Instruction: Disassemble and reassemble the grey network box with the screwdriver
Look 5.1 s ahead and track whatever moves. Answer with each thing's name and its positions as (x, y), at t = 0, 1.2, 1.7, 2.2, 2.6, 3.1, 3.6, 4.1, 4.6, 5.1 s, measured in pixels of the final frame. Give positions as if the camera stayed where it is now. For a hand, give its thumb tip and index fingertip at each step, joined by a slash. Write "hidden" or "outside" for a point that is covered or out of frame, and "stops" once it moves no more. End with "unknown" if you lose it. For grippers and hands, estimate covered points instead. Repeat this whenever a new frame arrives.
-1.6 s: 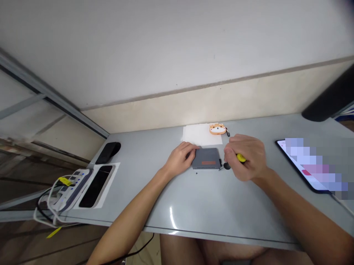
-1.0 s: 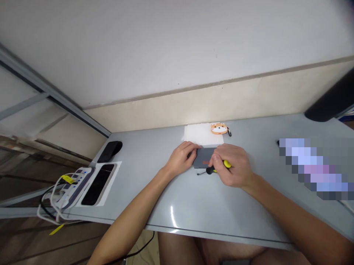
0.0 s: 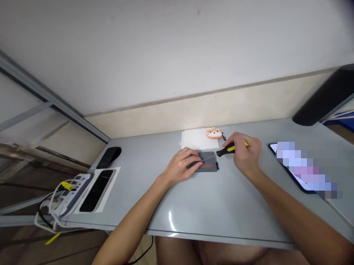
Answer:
black and yellow screwdriver: (223, 152) (229, 148) (227, 149) (227, 147) (216, 152) (230, 144) (222, 146) stops
grey network box base with circuit board: (205, 163) (205, 163) (205, 163) (198, 168) (190, 168) (197, 172) (203, 174) stops
grey box lid with orange label: (206, 160) (206, 160) (206, 160) (199, 166) (191, 166) (197, 170) (204, 173) stops
tiny black screw: hidden hidden hidden (208, 152) (210, 151) (211, 150) (202, 152) (190, 142) (191, 144) (193, 145)
left hand: (201, 163)/(203, 164) (190, 142)/(191, 141) (191, 149)/(194, 150) (195, 159)/(198, 153) (193, 152)/(197, 156) (198, 162)/(202, 158) (202, 157)/(202, 154) (188, 142)/(189, 145) stops
right hand: (233, 138)/(225, 150) (238, 131)/(229, 145) (237, 133)/(229, 147) (237, 133)/(228, 147) (222, 138)/(218, 153) (238, 130)/(232, 143) (231, 132)/(225, 144) (232, 132)/(224, 145) (231, 132)/(224, 145) (234, 131)/(226, 144)

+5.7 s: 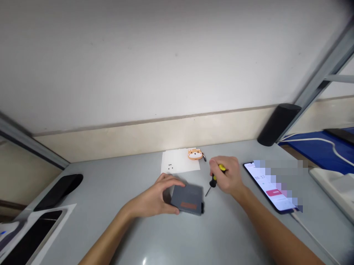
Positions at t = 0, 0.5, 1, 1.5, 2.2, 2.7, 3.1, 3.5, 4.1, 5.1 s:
black and yellow screwdriver: (213, 182) (212, 182) (212, 182) (212, 186) (211, 182) (213, 180) (215, 175) (204, 183) (193, 190) (201, 178)
grey network box base with circuit board: (187, 199) (190, 194) (190, 194) (189, 194) (190, 191) (190, 191) (189, 192) (187, 192) stops
grey box lid with orange label: (187, 198) (189, 192) (189, 192) (189, 191) (190, 188) (191, 189) (192, 192) (190, 196) (188, 195) (206, 191)
left hand: (179, 214)/(188, 189) (165, 173)/(168, 169) (162, 174)/(167, 175) (187, 223)/(195, 194) (188, 202)/(193, 189) (188, 203)/(193, 189) (190, 204)/(194, 189) (189, 206)/(193, 185) (189, 213)/(191, 179) (186, 198)/(189, 192)
right hand: (211, 160)/(217, 179) (210, 162)/(217, 179) (210, 162)/(217, 179) (206, 167)/(220, 179) (209, 163)/(220, 179) (210, 160)/(218, 178) (217, 157)/(218, 175) (212, 168)/(205, 186) (196, 175)/(197, 191) (205, 162)/(205, 178)

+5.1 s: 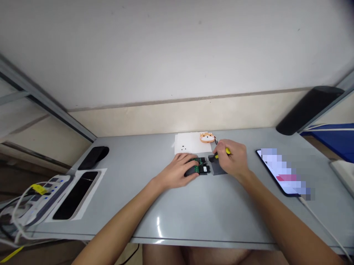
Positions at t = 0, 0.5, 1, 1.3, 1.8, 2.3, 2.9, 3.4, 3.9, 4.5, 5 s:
black and yellow screwdriver: (213, 158) (215, 157) (212, 156) (208, 149) (211, 148) stops
right hand: (219, 143)/(217, 157) (222, 141)/(219, 155) (211, 144)/(215, 145) (213, 136)/(208, 140) (223, 129)/(217, 139) (219, 130)/(218, 141) (221, 130)/(215, 140) (220, 128)/(211, 139) (218, 130)/(214, 138) (219, 129)/(215, 139) (217, 130)/(217, 140)

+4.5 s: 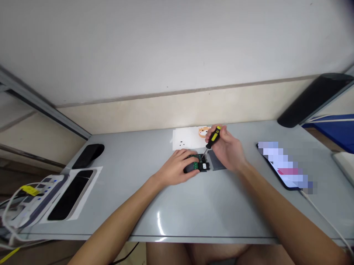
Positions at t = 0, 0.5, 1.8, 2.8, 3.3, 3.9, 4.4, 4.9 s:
right hand: (219, 122)/(215, 133) (217, 123)/(217, 134) (215, 121)/(214, 130) (227, 115)/(217, 132) (223, 118)/(214, 132) (220, 120)/(213, 133) stops

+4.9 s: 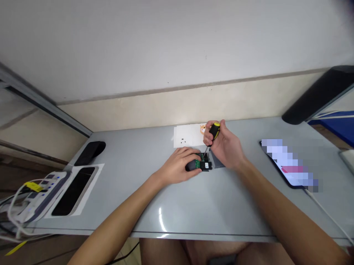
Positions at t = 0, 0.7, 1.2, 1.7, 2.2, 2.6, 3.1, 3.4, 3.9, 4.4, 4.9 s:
right hand: (223, 113)/(211, 128) (233, 111)/(214, 131) (229, 113)/(213, 133) (224, 115)/(211, 134) (223, 114)/(210, 134) (223, 117)/(209, 135) stops

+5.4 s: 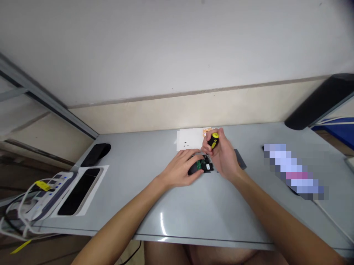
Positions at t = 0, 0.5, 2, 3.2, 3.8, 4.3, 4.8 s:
black and yellow screwdriver: (212, 144) (213, 143) (215, 142) (214, 144) (235, 135) (240, 135) (229, 138)
left hand: (201, 170)/(206, 161) (202, 171)/(205, 160) (202, 171)/(205, 163) (202, 171)/(206, 161) (197, 157)/(198, 159) (201, 142)/(201, 144) (185, 148)/(187, 154)
right hand: (220, 123)/(210, 141) (225, 122)/(210, 140) (223, 119)/(212, 138) (224, 119)/(211, 139) (255, 112)/(232, 131) (259, 114)/(236, 131) (258, 110)/(236, 131)

